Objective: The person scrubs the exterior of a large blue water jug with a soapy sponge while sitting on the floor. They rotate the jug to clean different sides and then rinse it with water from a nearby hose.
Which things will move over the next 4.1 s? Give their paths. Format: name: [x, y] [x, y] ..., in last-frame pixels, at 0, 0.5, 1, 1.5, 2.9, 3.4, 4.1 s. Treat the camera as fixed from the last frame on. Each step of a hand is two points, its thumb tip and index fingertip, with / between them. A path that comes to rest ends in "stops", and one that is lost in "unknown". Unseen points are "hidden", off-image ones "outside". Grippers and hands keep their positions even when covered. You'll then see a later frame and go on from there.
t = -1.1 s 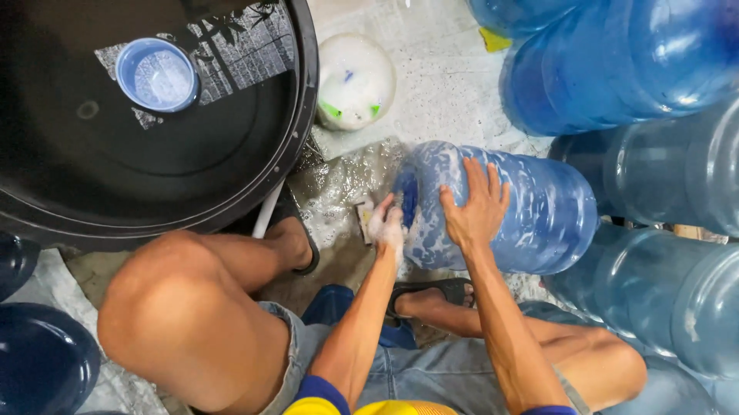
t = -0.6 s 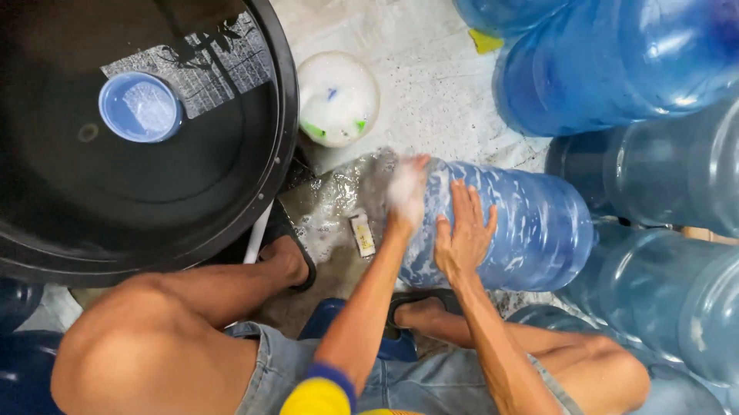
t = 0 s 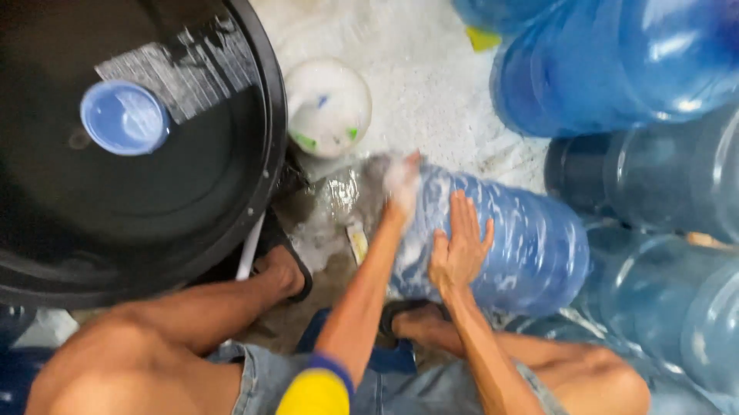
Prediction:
soapy blue water jug: [487, 240] [489, 227] [484, 232] [486, 220] [482, 226] [459, 244] [471, 230]
soapy sponge: [400, 180] [399, 202] [411, 184] [375, 250] [375, 228] [402, 219] [400, 187]
left hand: [406, 165]/[411, 151] [407, 185]/[407, 163] [423, 183]/[422, 164] [388, 235]/[387, 219] [374, 217]/[380, 204] [415, 196]/[423, 193] [402, 180]/[414, 162]
right hand: [437, 226]/[452, 189] [438, 222]/[450, 182] [449, 212]/[456, 174] [452, 198]/[455, 162] [441, 220]/[449, 185] [412, 258]/[434, 221] [418, 245]/[440, 209]

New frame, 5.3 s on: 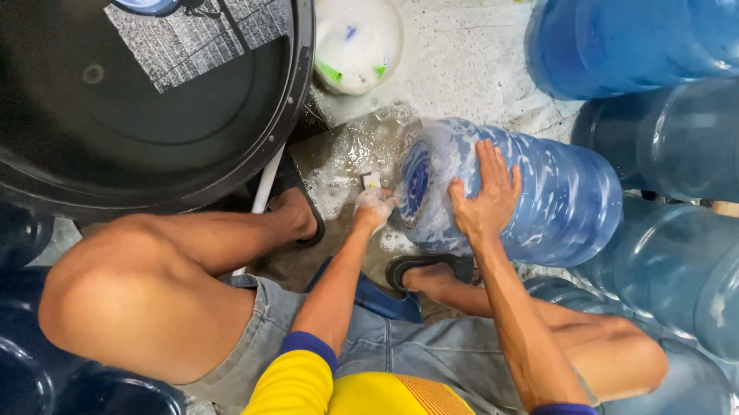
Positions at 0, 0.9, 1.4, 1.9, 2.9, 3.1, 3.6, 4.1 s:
soapy blue water jug: [510, 193] [519, 193] [521, 196] [521, 198] [517, 202] [515, 201] [516, 204] [529, 212]
soapy sponge: [375, 204] [387, 232] [388, 237] [389, 232] [392, 238] [397, 221] [401, 225] [373, 160]
left hand: [403, 202]/[394, 195] [408, 217]/[408, 217] [406, 227]/[407, 226] [408, 219]/[408, 224] [417, 221]/[413, 224] [423, 212]/[421, 215] [428, 212]/[425, 215] [389, 143]/[379, 130]
right hand: [453, 180]/[477, 141] [458, 167]/[481, 133] [455, 169]/[481, 136] [456, 173]/[483, 141] [455, 178]/[480, 147] [454, 182]/[481, 151] [453, 184]/[479, 152] [470, 172]/[483, 145]

